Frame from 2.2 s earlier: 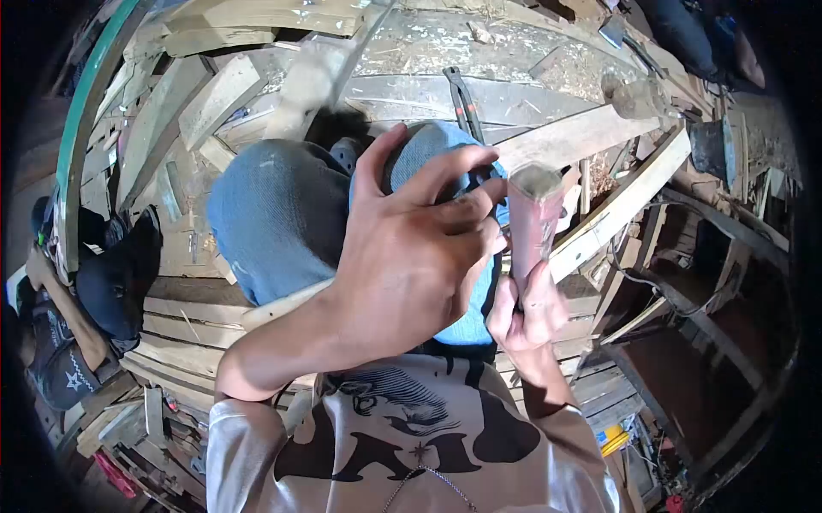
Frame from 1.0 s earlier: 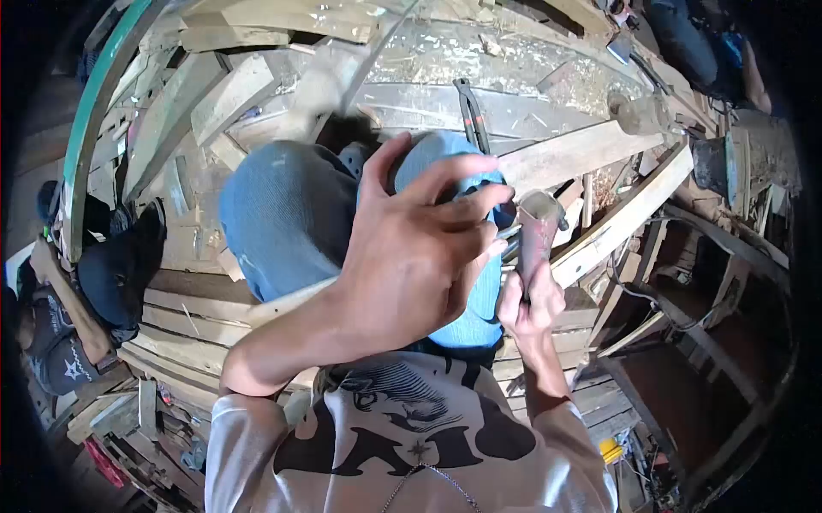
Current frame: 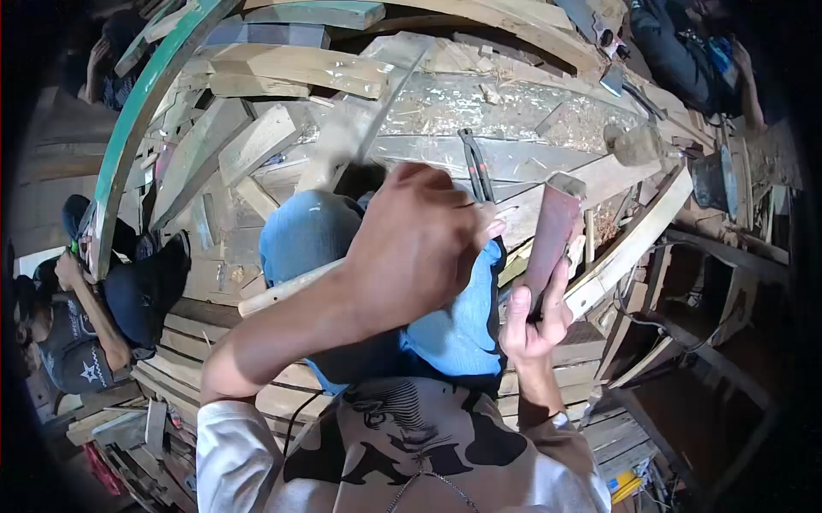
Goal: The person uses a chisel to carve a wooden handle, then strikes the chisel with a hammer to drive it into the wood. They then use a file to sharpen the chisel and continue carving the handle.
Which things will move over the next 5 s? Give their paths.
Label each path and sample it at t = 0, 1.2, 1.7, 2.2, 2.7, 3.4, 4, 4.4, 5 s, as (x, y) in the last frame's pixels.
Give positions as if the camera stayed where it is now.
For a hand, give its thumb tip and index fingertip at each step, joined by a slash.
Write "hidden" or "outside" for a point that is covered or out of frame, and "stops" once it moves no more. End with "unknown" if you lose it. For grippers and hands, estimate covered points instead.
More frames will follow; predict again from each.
reddish sandpaper-wrapped file: (550, 244) (582, 227) (538, 207) (541, 198) (538, 194) (534, 231) (568, 281) (564, 275) (529, 248)
long pale wooden piece with a pointed tip: (308, 281) (300, 271) (305, 270) (301, 271) (300, 274) (296, 279) (293, 277) (317, 293) (322, 293)
left hand: (476, 225)/(486, 216) (477, 232)/(493, 220) (477, 224)/(468, 239) (477, 220)/(464, 238) (485, 218)/(468, 235) (479, 226)/(456, 237) (475, 238)/(470, 247) (460, 244)/(481, 233) (463, 236)/(474, 220)
right hand: (522, 287)/(566, 250) (557, 282)/(597, 236) (521, 264)/(545, 215) (522, 260)/(547, 210) (523, 257)/(546, 202) (518, 285)/(543, 236) (551, 324)/(580, 287) (539, 322)/(578, 282) (517, 300)/(539, 254)

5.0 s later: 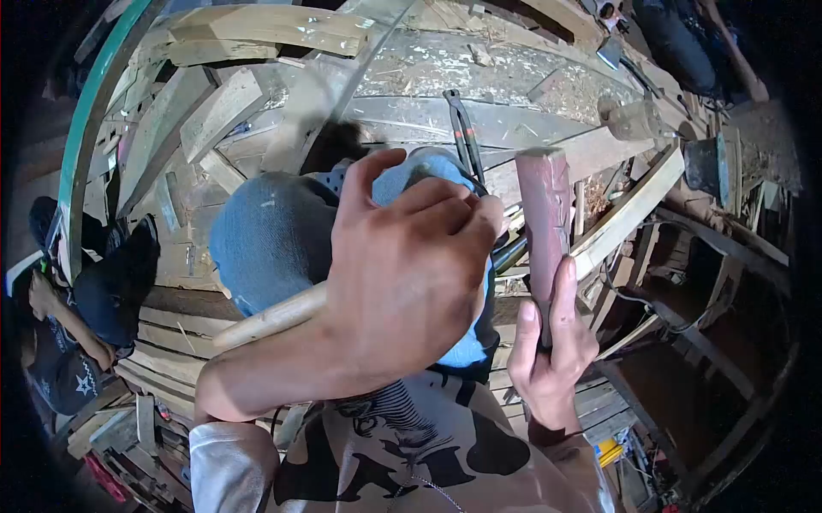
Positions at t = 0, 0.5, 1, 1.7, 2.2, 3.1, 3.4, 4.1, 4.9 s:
reddish sandpaper-wrapped file: (547, 241) (539, 210) (543, 247) (599, 243) (581, 239) (562, 231) (515, 203) (566, 187) (566, 192)
long pale wooden piece with a pointed tip: (298, 308) (295, 307) (294, 317) (304, 335) (314, 307) (284, 295) (284, 294) (270, 291) (249, 300)
left hand: (474, 228)/(490, 209) (472, 230)/(478, 209) (475, 236)/(478, 218) (481, 297)/(509, 246) (482, 241)/(507, 209) (485, 226)/(486, 234) (484, 229)/(493, 227) (482, 226)/(491, 227) (498, 220)/(496, 230)
right hand: (529, 299)/(562, 252) (526, 280)/(557, 217) (527, 312)/(562, 260) (560, 305)/(613, 252) (547, 299)/(593, 251) (547, 288)/(583, 238) (519, 271)/(543, 221) (537, 260)/(578, 205) (540, 261)/(585, 205)

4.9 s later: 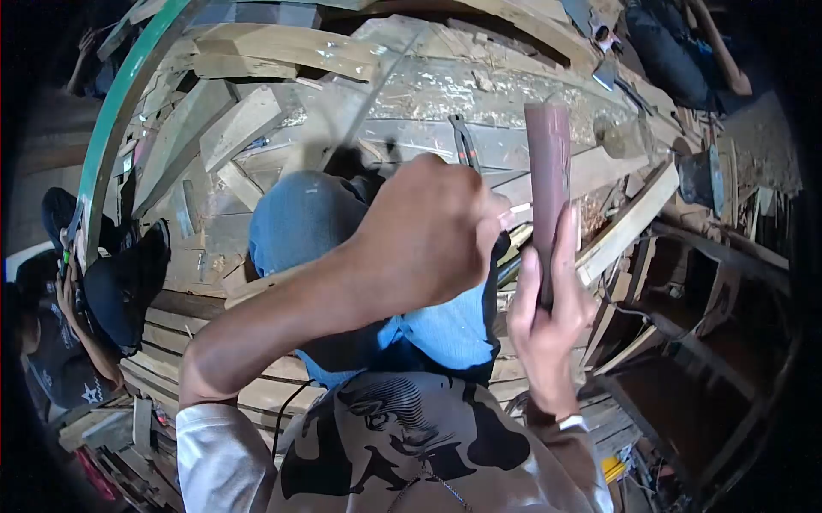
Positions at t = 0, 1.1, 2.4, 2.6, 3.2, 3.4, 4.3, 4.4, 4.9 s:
reddish sandpaper-wrapped file: (550, 195) (543, 238) (536, 201) (534, 227) (569, 271) (567, 262) (542, 225) stops
long pale wooden piece with a pointed tip: (283, 277) (338, 285) (325, 276) (325, 276) (326, 289) (330, 296) (324, 299) (325, 295) (318, 290)
left hand: (493, 216)/(491, 224) (494, 234)/(496, 227) (475, 228)/(480, 215) (471, 229)/(478, 217) (488, 236)/(487, 222) (492, 245)/(489, 230) (489, 243)/(489, 221) (486, 240)/(484, 220) (477, 240)/(478, 215)
right hand: (531, 255)/(566, 204) (522, 291)/(555, 251) (516, 261)/(546, 212) (515, 278)/(546, 233) (544, 311)/(586, 279) (539, 307)/(584, 270) (547, 281)/(540, 260) (539, 278)/(537, 259) (534, 272)/(534, 262)

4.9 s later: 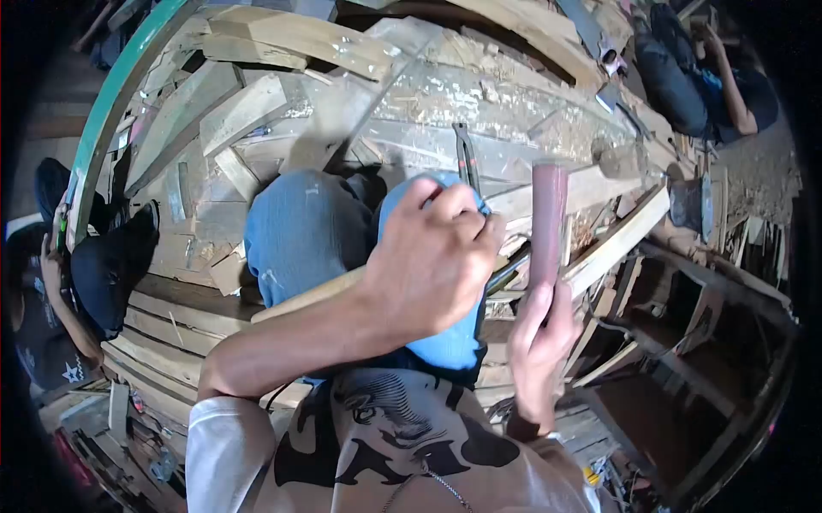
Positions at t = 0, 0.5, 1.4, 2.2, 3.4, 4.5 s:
reddish sandpaper-wrapped file: (546, 237) (560, 259) (554, 226) (550, 227) (534, 271) (545, 237)
long pale wooden piece with a pointed tip: (327, 289) (335, 287) (329, 287) (323, 287) (507, 228) (348, 286)
left hand: (488, 250)/(491, 226) (501, 252)/(504, 230) (494, 251)/(485, 246) (492, 249)/(483, 247) (491, 244)/(475, 248) (492, 248)/(499, 226)
right hand: (535, 284)/(535, 275) (554, 299)/(540, 288) (538, 274)/(538, 269) (534, 275)/(537, 262) (523, 308)/(529, 303) (527, 288)/(536, 283)

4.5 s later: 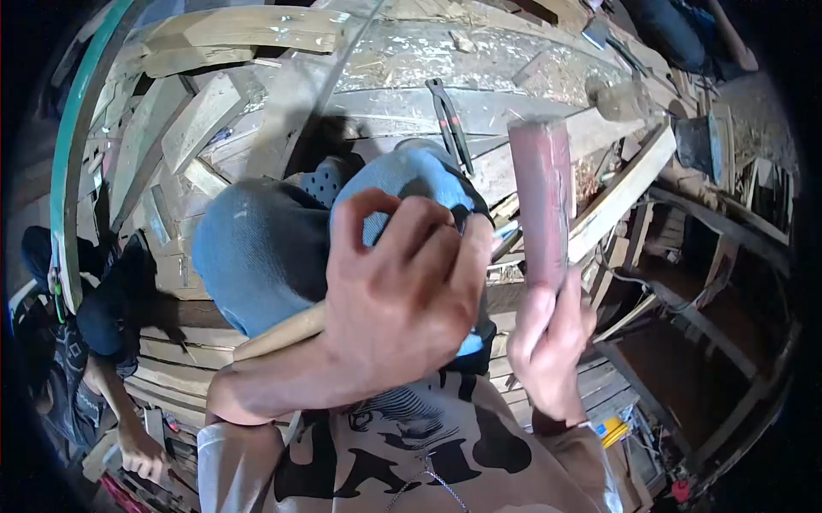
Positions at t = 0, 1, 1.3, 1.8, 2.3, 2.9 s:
reddish sandpaper-wrapped file: (545, 215) (566, 235) (553, 246) (541, 249) (544, 238) (502, 216)
long pale wooden piece with a pointed tip: (298, 328) (523, 236) (529, 241) (524, 239) (520, 232) (524, 231)
left hand: (474, 246)/(477, 220) (500, 257)/(505, 247) (493, 264)/(513, 246) (485, 260)/(506, 246) (472, 254)/(495, 247) (482, 259)/(495, 241)
right hand: (526, 286)/(538, 273) (560, 293)/(541, 250) (553, 306)/(536, 257) (522, 294)/(536, 261) (524, 274)/(529, 246) (513, 261)/(515, 235)

